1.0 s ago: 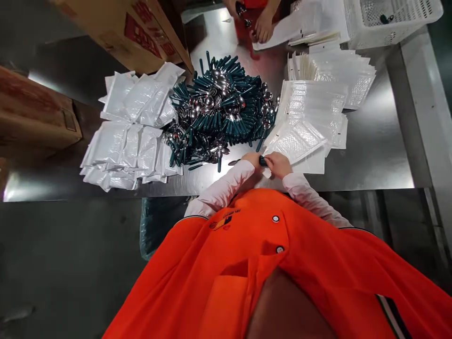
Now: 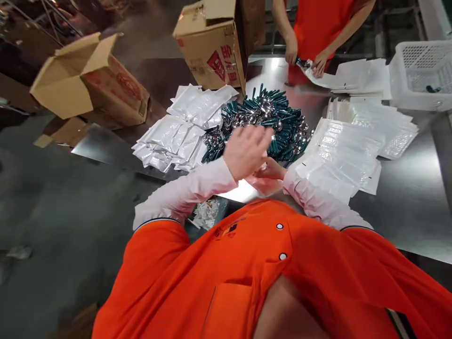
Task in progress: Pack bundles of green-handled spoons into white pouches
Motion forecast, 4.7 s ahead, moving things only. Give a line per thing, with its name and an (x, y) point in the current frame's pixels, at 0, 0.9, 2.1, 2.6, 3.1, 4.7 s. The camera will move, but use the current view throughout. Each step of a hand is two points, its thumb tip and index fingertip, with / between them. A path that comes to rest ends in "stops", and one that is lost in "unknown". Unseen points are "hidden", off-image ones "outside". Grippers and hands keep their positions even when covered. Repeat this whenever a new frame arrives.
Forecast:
white padded pouch: (292, 174) (273, 181) (270, 174) (257, 170) (252, 165) (217, 159)
left hand: (266, 152)/(261, 138) (257, 177)/(262, 170) (275, 158)/(276, 158) (261, 153)/(262, 157) (207, 191)/(204, 190) (232, 174)/(230, 164)

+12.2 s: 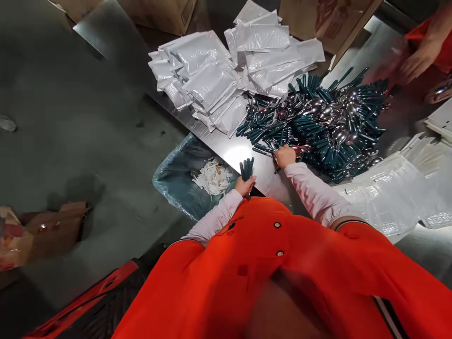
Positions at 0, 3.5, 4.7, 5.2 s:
bundle of green-handled spoons: (246, 172) (292, 194) (306, 161) (326, 181)
white padded pouch: hidden (317, 212) (322, 209) (305, 195)
left hand: (258, 173)/(249, 181) (291, 200)/(287, 195) (323, 180)/(318, 175) (347, 182)/(339, 174)
right hand: (276, 154)/(276, 155) (296, 197)/(295, 197) (310, 195)/(314, 192) (307, 193)/(310, 180)

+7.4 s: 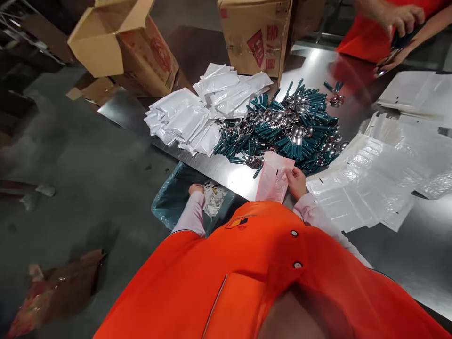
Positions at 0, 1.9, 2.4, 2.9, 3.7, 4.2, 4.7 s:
white padded pouch: (273, 179) (191, 115) (184, 109) (188, 112) stops
bundle of green-handled spoons: hidden hidden hidden hidden (280, 109) (286, 119) (273, 141)
left hand: (211, 177)/(210, 177) (193, 112)/(185, 112) (211, 113)/(202, 108) (251, 173)/(252, 171) (251, 159)/(251, 160) unknown
right hand: (285, 168)/(284, 171) (279, 172)/(279, 173) (287, 152)/(287, 152) (273, 132)/(269, 131) (274, 117)/(278, 115) (276, 109)/(278, 116) (270, 129)/(272, 137)

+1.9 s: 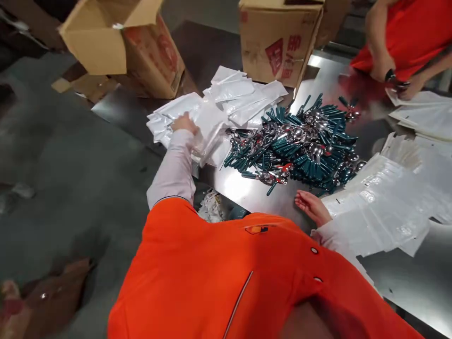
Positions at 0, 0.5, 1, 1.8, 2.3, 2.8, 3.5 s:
white padded pouch: (205, 124) (195, 118) (200, 120) stops
bundle of green-handled spoons: hidden hidden hidden (302, 125) (313, 139) (299, 162) (305, 171)
left hand: (208, 123)/(199, 122) (225, 122)/(215, 117) (267, 190)/(267, 187) (268, 176)/(268, 176) unknown
right hand: (300, 194)/(299, 193) (309, 172)/(308, 171) (290, 146)/(285, 146) (295, 134)/(299, 131) (304, 129)/(302, 134) (300, 153)/(299, 158) (333, 175)/(311, 176)

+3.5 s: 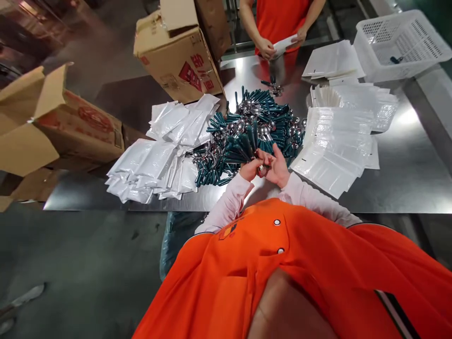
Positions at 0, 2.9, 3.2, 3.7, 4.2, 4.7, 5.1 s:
bundle of green-handled spoons: (253, 153) (269, 176) (273, 173) (271, 181) (274, 185) (276, 189) (281, 190)
white padded pouch: hidden (321, 171) (321, 171) (321, 171) (324, 170) (324, 179) (322, 175)
left hand: (268, 157)/(260, 161) (270, 175)/(270, 176) (272, 178)/(272, 174) (274, 188)/(272, 181) unknown
right hand: (271, 144)/(260, 154) (256, 191)/(266, 152) (260, 178)/(271, 154) (290, 158)/(290, 154) (297, 183)/(294, 176) (292, 189)/(292, 182) (291, 183)/(292, 181)

